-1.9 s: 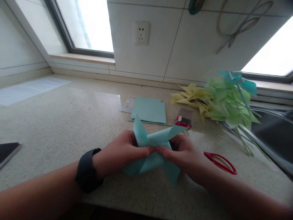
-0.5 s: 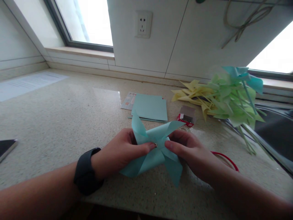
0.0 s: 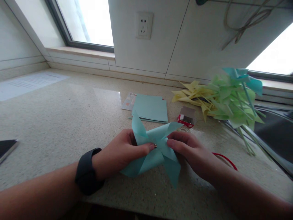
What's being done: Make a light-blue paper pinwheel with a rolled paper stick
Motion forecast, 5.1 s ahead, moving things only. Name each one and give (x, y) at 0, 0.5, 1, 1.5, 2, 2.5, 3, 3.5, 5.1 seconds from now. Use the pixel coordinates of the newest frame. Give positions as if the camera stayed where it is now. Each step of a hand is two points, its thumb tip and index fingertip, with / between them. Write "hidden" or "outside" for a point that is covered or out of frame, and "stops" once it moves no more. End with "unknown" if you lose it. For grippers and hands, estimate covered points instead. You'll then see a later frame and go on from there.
light-blue paper pinwheel: (156, 147) (142, 123) (154, 163) (154, 161) (155, 165) (162, 177) (162, 173) (159, 175) (158, 186)
light-blue rolled paper stick: (152, 122) (152, 122) (152, 122) (152, 122) (152, 122) (152, 122) (152, 122) (150, 122) (142, 132)
left hand: (157, 147)/(158, 147) (144, 133)/(145, 130) (144, 164)/(149, 163) (144, 163)/(150, 161) (141, 166)/(152, 163) (148, 182)/(160, 174) (140, 165)/(152, 139) (131, 123)/(134, 117) (140, 135)/(145, 131)
right hand: (163, 140)/(160, 146) (193, 115)/(188, 119) (175, 127)/(171, 124) (208, 152)/(183, 142) (171, 191)/(160, 172) (172, 175)/(161, 177) (186, 185)/(167, 184) (176, 185)/(162, 185) (174, 205)/(161, 206)

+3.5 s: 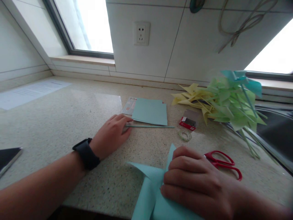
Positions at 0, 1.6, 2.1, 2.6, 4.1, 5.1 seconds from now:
light-blue paper pinwheel: (159, 182) (158, 194) (158, 191) (158, 187) (162, 163) (161, 159)
light-blue rolled paper stick: (151, 126) (142, 137) (139, 142) (135, 140) (150, 155) (150, 153)
left hand: (131, 128)/(134, 122) (140, 141)/(145, 136) (144, 146)/(145, 142) (144, 145)/(143, 146) (150, 164)/(155, 158) (148, 157)/(156, 153)
right hand: (176, 193)/(163, 192) (175, 215)/(162, 215) unknown

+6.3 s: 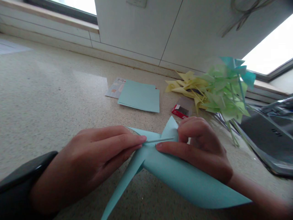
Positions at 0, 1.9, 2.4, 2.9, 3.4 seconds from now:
light-blue paper pinwheel: (153, 150) (155, 142) (157, 143) (158, 151) (158, 151)
light-blue rolled paper stick: (137, 143) (101, 120) (131, 132) (143, 143) (143, 144)
left hand: (135, 150)/(146, 144) (116, 101)/(115, 103) (135, 138)/(147, 135) (135, 156)/(161, 148) (133, 157)/(155, 148)
right hand: (168, 144)/(157, 144) (181, 143)/(162, 143) (174, 141)/(167, 143) (169, 147)/(172, 152) (176, 146)/(165, 148)

